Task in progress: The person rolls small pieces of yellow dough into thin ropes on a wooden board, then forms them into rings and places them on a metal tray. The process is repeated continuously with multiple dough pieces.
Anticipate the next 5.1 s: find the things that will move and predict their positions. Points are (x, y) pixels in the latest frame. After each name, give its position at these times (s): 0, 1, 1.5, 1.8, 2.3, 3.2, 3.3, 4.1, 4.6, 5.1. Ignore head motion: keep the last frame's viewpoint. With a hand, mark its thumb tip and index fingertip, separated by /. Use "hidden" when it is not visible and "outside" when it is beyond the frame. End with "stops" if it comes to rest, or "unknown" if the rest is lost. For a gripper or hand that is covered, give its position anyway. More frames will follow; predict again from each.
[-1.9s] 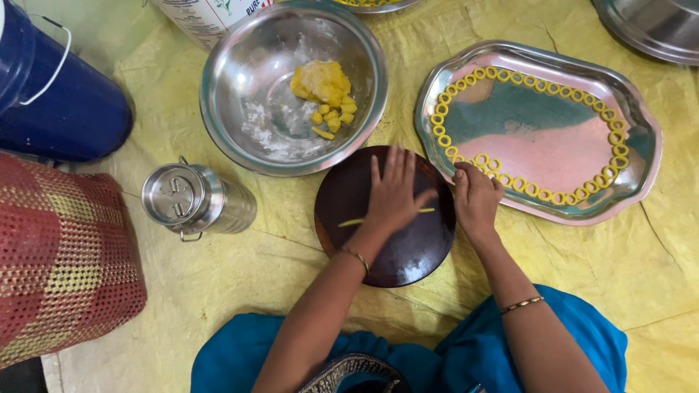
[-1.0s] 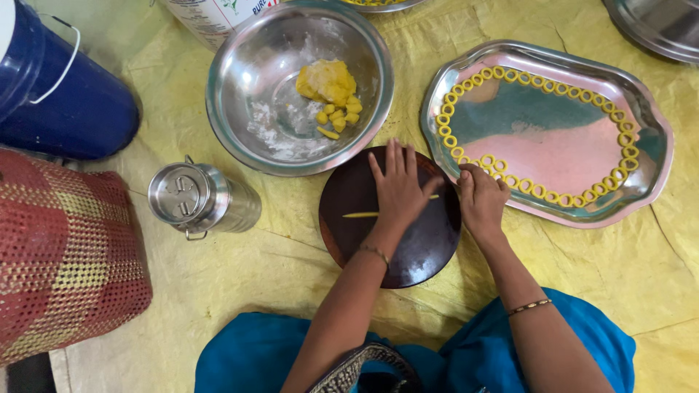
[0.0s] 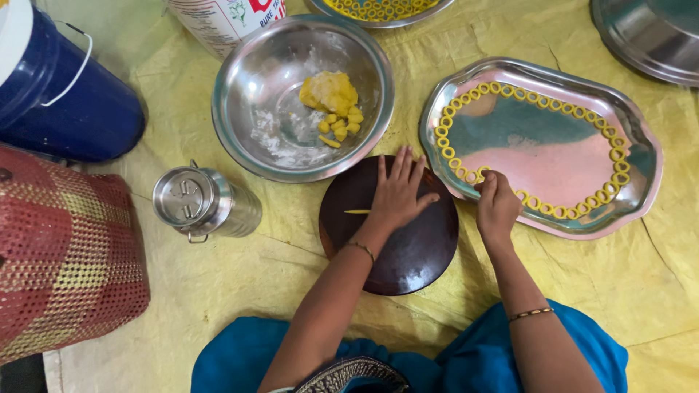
thin yellow dough rope: (391, 210) (398, 245) (392, 227) (395, 249) (386, 221) (385, 218) (384, 218) (384, 219) (389, 254) (382, 205)
left hand: (440, 196)/(420, 154) (422, 258)/(420, 211) (405, 215)/(392, 171) (401, 274)/(399, 226) (395, 210)/(386, 165) (411, 207)/(404, 164) (417, 208)/(410, 166) (422, 200)/(401, 157) (442, 293)/(430, 239) (440, 193)/(417, 151)
right hand: (493, 175)/(486, 173) (465, 183)/(460, 180) (465, 184)/(462, 178) (462, 184)/(460, 177) (457, 186)/(456, 179) (472, 181)/(477, 168) (469, 182)/(475, 169) (472, 181)/(473, 170) (471, 180)/(472, 170) (481, 176)/(480, 167)

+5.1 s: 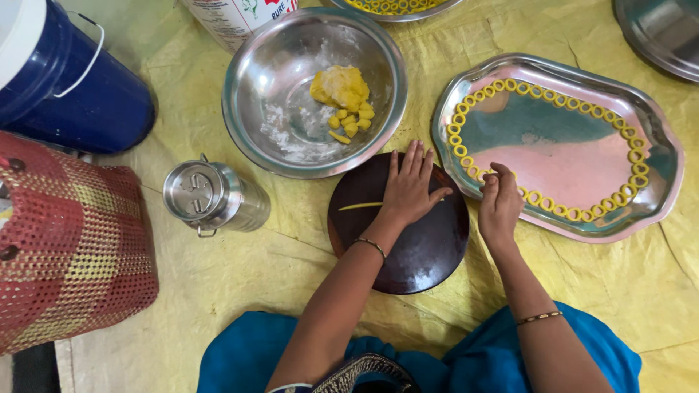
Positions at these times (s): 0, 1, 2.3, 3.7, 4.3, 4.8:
thin yellow dough rope: (391, 203) (391, 206) (395, 250) (393, 214) (400, 222) (405, 251)
left hand: (451, 192)/(429, 148) (457, 195)/(439, 149) (456, 296)/(443, 241) (418, 209)/(411, 164) (435, 215)/(426, 169) (448, 294)/(444, 243)

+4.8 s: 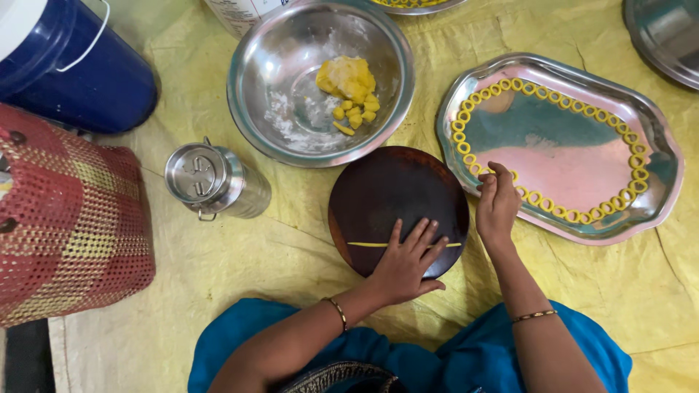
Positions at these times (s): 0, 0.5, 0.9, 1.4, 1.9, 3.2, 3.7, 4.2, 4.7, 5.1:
thin yellow dough rope: (404, 245) (402, 208) (405, 251) (397, 204) (401, 245) (399, 227) (408, 224) (403, 201) (409, 240) (398, 202)
left hand: (445, 289)/(443, 239) (417, 196)/(410, 155) (410, 296)/(419, 248) (404, 190)/(397, 149) (393, 285)/(403, 239) (439, 221)/(430, 218) (418, 239)/(393, 197) (404, 196)/(384, 155) (415, 273)/(394, 225) (400, 199)/(385, 156)
right hand: (492, 174)/(490, 165) (491, 175)/(489, 166) (486, 178)/(485, 168) (485, 179)/(483, 168) (480, 179)/(479, 168) (473, 183)/(477, 172) (481, 177)/(483, 169) (485, 176)/(481, 170) (481, 177)/(477, 171) (481, 178)/(476, 173)

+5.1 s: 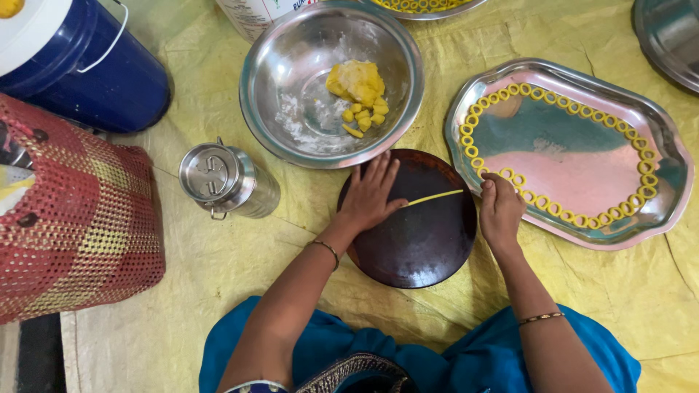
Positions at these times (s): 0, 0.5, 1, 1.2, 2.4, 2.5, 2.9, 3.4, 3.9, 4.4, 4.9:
thin yellow dough rope: (406, 204) (411, 242) (403, 214) (405, 231) (404, 233) (400, 219) (398, 212) (403, 230) (406, 228) (404, 205) (411, 240)
left hand: (407, 201)/(394, 158) (406, 287)/(403, 236) (403, 224)/(397, 176) (399, 265)/(396, 213) (422, 266)/(412, 217) (420, 236)/(403, 189) (455, 197)/(434, 155) (461, 249)/(453, 200) (462, 268)/(475, 223) (476, 195)/(466, 150) (490, 280)/(488, 228)
right hand: (490, 181)/(484, 176) (484, 183)/(479, 178) (487, 181)/(481, 177) (484, 182)/(479, 179) (485, 182)/(479, 178) (487, 182)/(481, 178) (492, 180)/(485, 176) (495, 179)/(486, 175) (506, 176)/(493, 174) (517, 175)/(502, 173) (521, 175)/(511, 168)

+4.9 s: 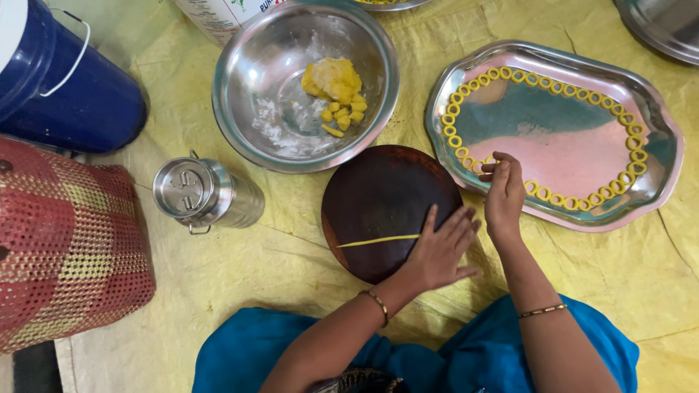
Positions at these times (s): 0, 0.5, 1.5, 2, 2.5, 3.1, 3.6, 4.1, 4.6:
thin yellow dough rope: (400, 237) (394, 204) (395, 220) (393, 207) (398, 239) (392, 203) (395, 242) (389, 222) (384, 223)
left hand: (482, 272)/(476, 219) (462, 192)/(449, 147) (456, 232)/(445, 184) (439, 185)/(420, 145) (439, 265)/(428, 215) (408, 192)/(398, 151) (395, 263)/(393, 217) (389, 225)/(385, 176) (340, 236)/(323, 227)
right hand: (504, 162)/(494, 156) (504, 162)/(493, 157) (490, 166)/(482, 161) (489, 167)/(481, 163) (484, 168)/(477, 163) (484, 169)/(476, 164) (479, 170)/(472, 166) (478, 171)/(471, 167) (406, 216)/(407, 209)

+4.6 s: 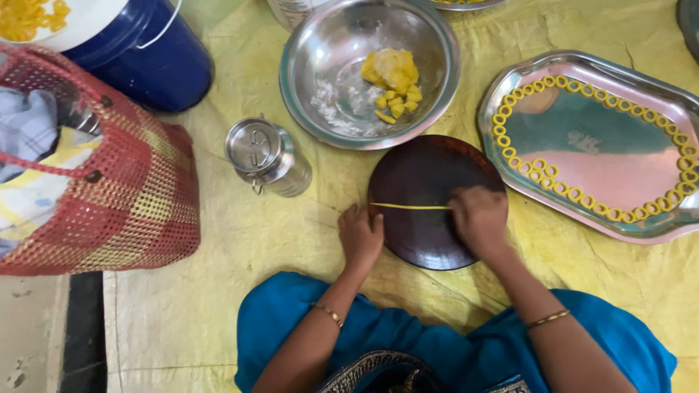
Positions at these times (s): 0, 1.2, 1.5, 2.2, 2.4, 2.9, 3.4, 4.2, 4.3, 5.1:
left hand: (380, 218)/(363, 207) (394, 220)/(378, 193) (390, 219)/(383, 196) (451, 253)/(440, 210) (454, 240)/(440, 198) (453, 246)/(437, 205) (428, 209)/(396, 173) (403, 226)/(384, 188) (404, 237)/(384, 197) (414, 243)/(390, 203)
right hand: (449, 203)/(452, 197) (416, 266)/(418, 247) (414, 265)/(417, 246) (497, 205)/(503, 201) (501, 204)/(507, 198) (494, 203)/(499, 198) (492, 201)/(496, 199) (485, 204)/(489, 202) stops

